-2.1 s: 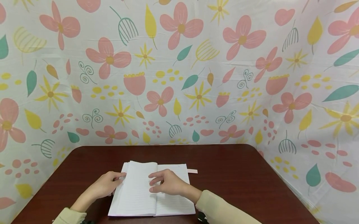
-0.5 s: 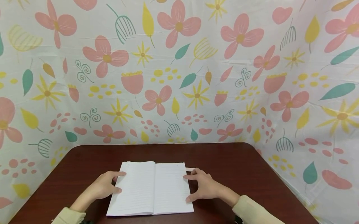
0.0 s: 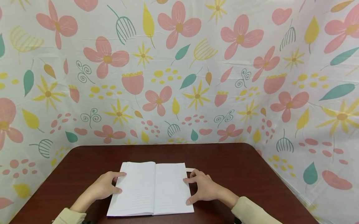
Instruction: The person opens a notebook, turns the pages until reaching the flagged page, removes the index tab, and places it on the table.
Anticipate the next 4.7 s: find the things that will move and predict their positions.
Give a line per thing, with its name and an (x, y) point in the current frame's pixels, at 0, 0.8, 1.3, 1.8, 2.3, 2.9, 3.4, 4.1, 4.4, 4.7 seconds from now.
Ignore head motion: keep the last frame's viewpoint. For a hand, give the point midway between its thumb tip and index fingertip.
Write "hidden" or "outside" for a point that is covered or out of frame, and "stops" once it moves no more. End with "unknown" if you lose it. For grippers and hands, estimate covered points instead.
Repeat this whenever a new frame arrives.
right hand: (190, 191) (188, 189) (188, 187) (184, 182) (189, 172) (185, 171) (177, 172) (169, 173) (166, 174) (164, 175)

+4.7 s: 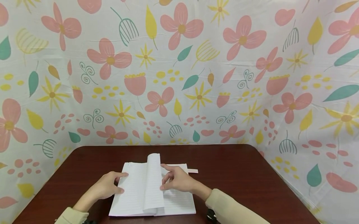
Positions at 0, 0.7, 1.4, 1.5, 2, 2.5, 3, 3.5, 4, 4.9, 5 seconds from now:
right hand: (166, 175) (160, 178) (157, 182) (157, 184) (157, 185) (158, 186) (158, 186) (164, 183) (186, 185) (192, 191) (192, 191)

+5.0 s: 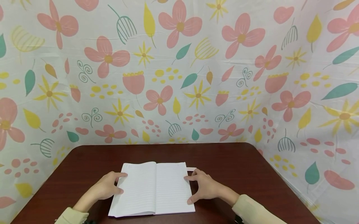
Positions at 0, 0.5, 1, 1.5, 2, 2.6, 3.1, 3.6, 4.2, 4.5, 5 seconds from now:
right hand: (191, 190) (190, 189) (189, 187) (188, 180) (186, 172) (179, 176) (174, 176) (168, 176) (163, 177) (160, 178) (157, 181)

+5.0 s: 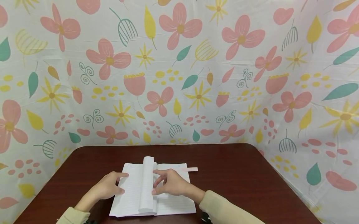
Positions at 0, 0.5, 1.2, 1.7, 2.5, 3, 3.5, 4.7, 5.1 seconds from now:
left hand: (132, 184) (130, 183) (130, 181) (136, 179) (164, 188) (162, 190) stops
right hand: (158, 181) (156, 185) (157, 188) (158, 187) (190, 168) (193, 169) stops

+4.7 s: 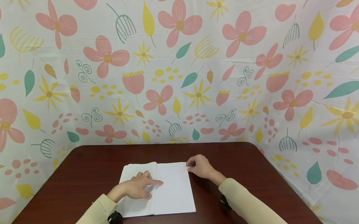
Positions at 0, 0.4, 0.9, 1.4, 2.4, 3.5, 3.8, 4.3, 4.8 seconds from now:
pink index tab: (187, 168) (187, 168) (187, 168) (191, 166) (208, 170) stops
right hand: (193, 168) (193, 168) (193, 169) (198, 166) (214, 170) (210, 171) stops

